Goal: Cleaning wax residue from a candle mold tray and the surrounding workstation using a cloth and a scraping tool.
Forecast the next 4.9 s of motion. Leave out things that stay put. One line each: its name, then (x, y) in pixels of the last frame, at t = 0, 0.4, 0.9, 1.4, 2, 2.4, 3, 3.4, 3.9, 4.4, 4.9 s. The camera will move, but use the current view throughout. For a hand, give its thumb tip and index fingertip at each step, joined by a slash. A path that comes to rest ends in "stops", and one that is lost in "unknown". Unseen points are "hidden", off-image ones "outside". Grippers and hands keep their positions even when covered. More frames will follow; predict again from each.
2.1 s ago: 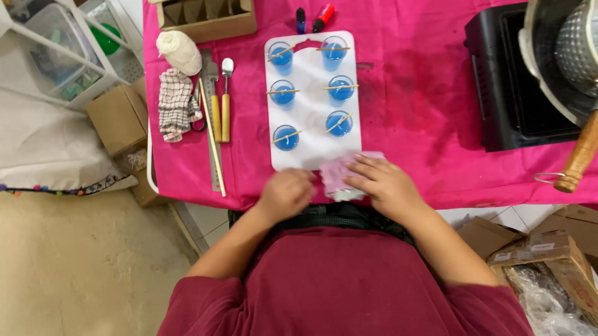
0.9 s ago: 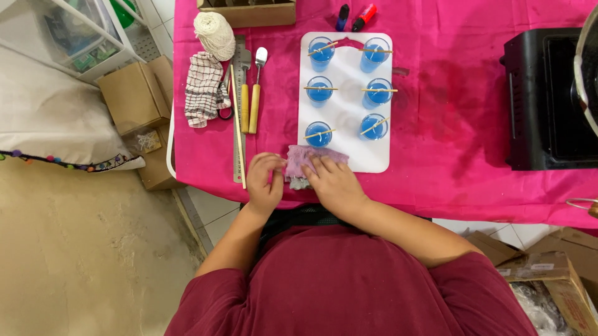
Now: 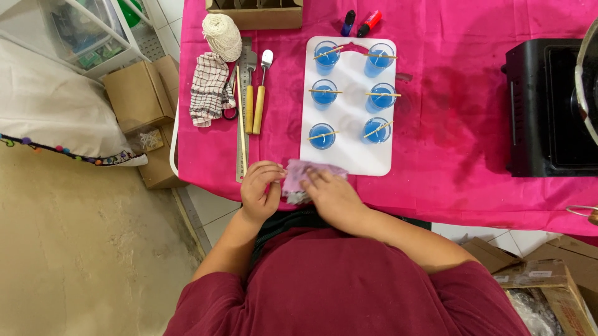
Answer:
purple cleaning cloth: (306, 179) (294, 181) (334, 167) (365, 189) (319, 208) (280, 155) (277, 70) (279, 94) (278, 175) (278, 189) (239, 150)
left hand: (276, 173)/(285, 176) (271, 174)/(278, 170) (330, 194)/(338, 175) (355, 202)/(375, 187) (300, 207)/(311, 193) (281, 164)/(269, 151) (265, 62)/(266, 49) (269, 85)/(273, 74) (270, 181)/(276, 164) (257, 193)/(269, 184) (230, 163)/(220, 141)
right hand: (309, 191)/(301, 181) (301, 191)/(291, 182) (337, 191)/(334, 187) (371, 203)/(367, 200) (324, 223)/(314, 201) (297, 189)/(288, 158) (297, 225)/(281, 209) (301, 220)/(285, 208) (289, 178)/(276, 162) (299, 195)/(291, 186) (285, 172)/(275, 136)

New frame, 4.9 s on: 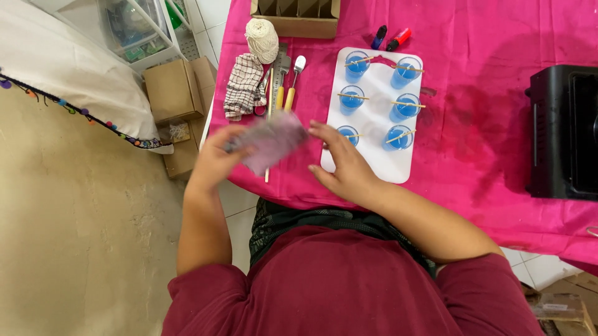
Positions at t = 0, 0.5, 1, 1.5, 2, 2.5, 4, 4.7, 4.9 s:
purple cleaning cloth: (269, 142) (249, 107) (249, 106) (250, 106) (248, 115) stops
blue dye bottle: (378, 37) (378, 37) (378, 37) (378, 37) (378, 37) (378, 37) (378, 19) stops
red dye bottle: (399, 40) (399, 40) (399, 40) (399, 40) (399, 40) (399, 40) (397, 22) stops
left hand: (260, 154)/(253, 132) (237, 119)/(223, 107) (252, 127)/(245, 113) (260, 130)/(251, 112) (288, 149)/(286, 126) (320, 108)/(321, 95) (376, 21)/(376, 20) (377, 24)/(386, 5) (371, 10)/outside
right hand: (312, 166)/(308, 130) (266, 158)/(253, 127) (266, 153)/(257, 128) (265, 152)/(256, 127) (294, 162)/(284, 137) (444, 142)/(453, 126) (394, 32)/(398, 17) (392, 37)/(398, 12) (400, 37)/(406, 6)

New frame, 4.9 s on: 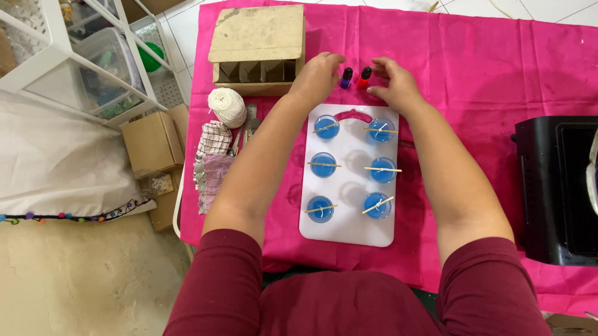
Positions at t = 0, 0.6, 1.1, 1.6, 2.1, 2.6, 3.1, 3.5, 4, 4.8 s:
white tray with six blue candles: (350, 175) (350, 175) (350, 175) (350, 175) (349, 174) (349, 173) (357, 176) (356, 175) (358, 174) (368, 175)
left hand: (334, 71)/(343, 59) (296, 138)/(299, 131) (288, 191)/(293, 186) (291, 198)/(295, 187) (293, 204)/(301, 187) (289, 208)/(302, 188) (290, 213)/(308, 191) (302, 186)/(308, 167) (307, 183)/(310, 162) (314, 180)/(308, 155)
right hand: (368, 92)/(372, 61) (432, 116)/(442, 104) (415, 193)/(421, 182) (405, 205)/(407, 188) (395, 207)/(395, 193) (396, 209)/(395, 194) (401, 214)/(403, 196) (401, 218)/(403, 198) (407, 218)/(403, 200) (414, 219)/(412, 202)

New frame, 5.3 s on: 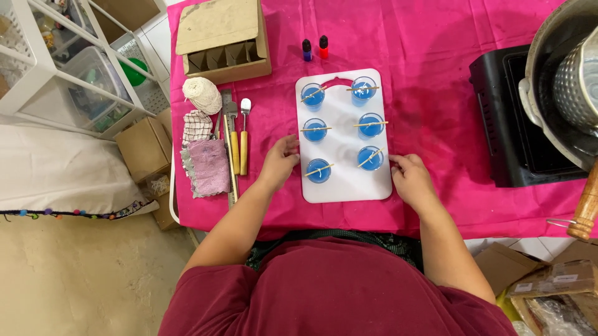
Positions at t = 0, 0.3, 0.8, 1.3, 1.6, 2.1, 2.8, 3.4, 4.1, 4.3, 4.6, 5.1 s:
white tray with six blue candles: (343, 135) (346, 135) (356, 133) (358, 130) (358, 130) (361, 130) (369, 129) (382, 127) (389, 126) stops
left hand: (296, 159)/(294, 137) (295, 166)/(301, 137) (295, 167)/(315, 137) (304, 168)/(311, 135) (311, 168)/(306, 132) (318, 161)/(315, 134) (324, 153)/(322, 127) (335, 145)/(332, 121) (334, 150)/(324, 122) (308, 149)/(310, 139) (241, 120)/(240, 121) (174, 55)/(173, 51)
right hand: (395, 169)/(391, 158) (402, 172)/(394, 158) (407, 169)/(403, 155) (401, 172)/(405, 154) (400, 171)/(407, 153) (406, 168)/(413, 153) (414, 169)/(421, 153) (429, 168)/(434, 152) (445, 167)/(448, 158) (440, 171)/(449, 165) (337, 141)/(351, 113) (256, 59)/(276, 34)

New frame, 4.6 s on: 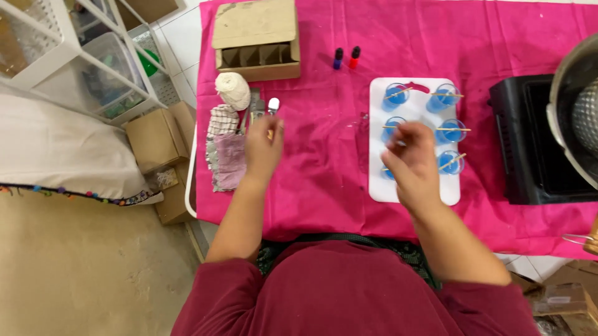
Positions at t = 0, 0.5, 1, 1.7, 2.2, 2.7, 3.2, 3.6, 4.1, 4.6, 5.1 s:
cardboard box with dividers and lid: (257, 39) (257, 39) (268, 40) (310, 132) (321, 163) (318, 167) (313, 167) (315, 172) stops
left hand: (280, 123)/(279, 123) (216, 52)/(213, 48) (230, 55)/(237, 60) (269, 174)/(262, 159) (279, 198)/(272, 180) (275, 140)/(274, 134) (271, 127)/(272, 125) (271, 174)/(277, 170) (287, 212)/(281, 196) (285, 203)/(282, 197) (286, 208)/(281, 196)
right hand: (382, 154)/(402, 128) (298, 67)/(318, 47) (302, 61)/(303, 68) (348, 176)/(361, 160) (353, 202)/(365, 186) (355, 208)/(357, 199) (309, 168)/(303, 161) (356, 178)/(347, 171) (340, 215)/(342, 200) (346, 203)/(346, 196) (343, 210)/(345, 198)

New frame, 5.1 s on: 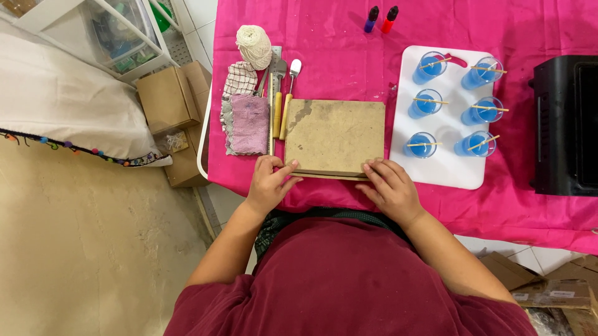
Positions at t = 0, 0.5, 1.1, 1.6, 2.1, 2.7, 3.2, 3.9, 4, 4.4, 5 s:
cardboard box with dividers and lid: (335, 139) (334, 140) (335, 140) (333, 133) (310, 17) outside outside stops
left hand: (299, 175)/(295, 162) (303, 174)/(300, 167) (291, 166)/(276, 141) (288, 160)/(281, 141) (254, 45)/(242, 27) outside (246, 15)/(252, 5) (308, 39)/(298, 8) (317, 60)/(310, 28) (340, 145)/(343, 125) (376, 146)/(381, 143)
right hand: (360, 180)/(364, 166) (362, 179)/(360, 170) (362, 187)/(390, 150) (366, 172)/(385, 141) (353, 60)/(371, 21) (312, 15)/outside (313, 24)/(325, 0) (317, 75)/(351, 35) (324, 99)/(359, 54) (422, 184)/(472, 166) (464, 179)/(491, 161)

